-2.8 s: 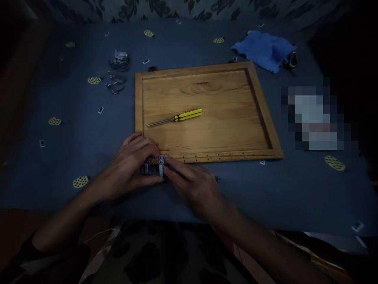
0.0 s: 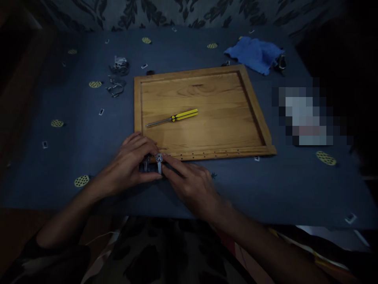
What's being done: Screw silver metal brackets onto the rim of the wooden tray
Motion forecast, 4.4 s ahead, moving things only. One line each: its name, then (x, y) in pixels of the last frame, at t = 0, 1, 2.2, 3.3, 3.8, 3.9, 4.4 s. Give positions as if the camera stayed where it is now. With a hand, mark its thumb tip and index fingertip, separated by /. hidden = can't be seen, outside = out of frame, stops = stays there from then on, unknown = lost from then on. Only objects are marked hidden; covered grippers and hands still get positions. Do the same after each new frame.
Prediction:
left hand: (163, 174)/(157, 158) (136, 130)/(134, 133) (102, 114)/(106, 113) (111, 101)/(106, 94) stops

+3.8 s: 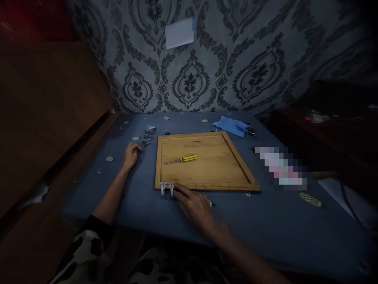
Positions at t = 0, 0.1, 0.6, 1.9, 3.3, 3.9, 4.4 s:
left hand: (143, 147)/(141, 143) (143, 147)/(141, 143) (143, 147)/(141, 143) (142, 151)/(141, 150) (170, 180)/(170, 182) (171, 180)/(170, 183) (174, 182)/(171, 183)

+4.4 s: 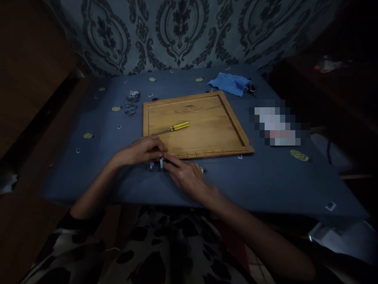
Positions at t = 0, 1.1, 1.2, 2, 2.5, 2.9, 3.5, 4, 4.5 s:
yellow-handled screwdriver: (172, 129) (172, 129) (172, 129) (172, 129) (172, 129) (172, 129) (173, 129) (185, 118) (173, 127)
left hand: (164, 153)/(161, 154) (166, 170)/(162, 156) stops
right hand: (171, 169)/(159, 163) (170, 169)/(160, 164) (170, 169)/(160, 164) (163, 158)/(160, 158) (161, 157)/(157, 157) (161, 155)/(158, 156) (181, 131)/(177, 127) (186, 112)/(193, 114) (170, 112)/(178, 115)

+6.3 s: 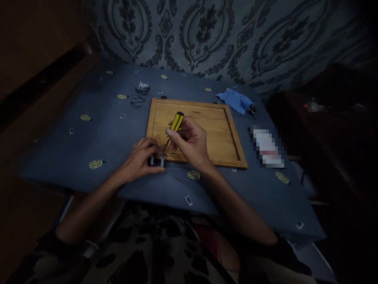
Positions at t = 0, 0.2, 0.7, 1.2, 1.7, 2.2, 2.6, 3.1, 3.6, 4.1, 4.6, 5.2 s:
yellow-handled screwdriver: (172, 133) (174, 133) (178, 135) (184, 138) (183, 152) (177, 170) (181, 140) (183, 142) stops
right hand: (163, 129)/(171, 129) (166, 128)/(175, 129) (171, 127)/(182, 132) (174, 126)/(182, 133) (171, 152)/(176, 152) (173, 171)/(166, 164) (174, 141)/(169, 133) (170, 165)/(160, 159) stops

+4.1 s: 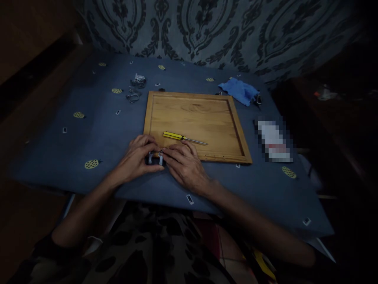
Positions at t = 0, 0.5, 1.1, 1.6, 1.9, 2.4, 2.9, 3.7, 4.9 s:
yellow-handled screwdriver: (183, 138) (183, 138) (183, 138) (185, 139) (180, 134) (145, 120) (156, 131) (160, 135) (168, 130)
left hand: (165, 167)/(160, 153) (165, 166)/(160, 153) (164, 169)/(159, 151) (166, 135)/(171, 131) (166, 133)/(165, 130) (141, 104)/(132, 101) (156, 117)/(145, 114) (160, 123)/(156, 116) (170, 129)/(172, 106)

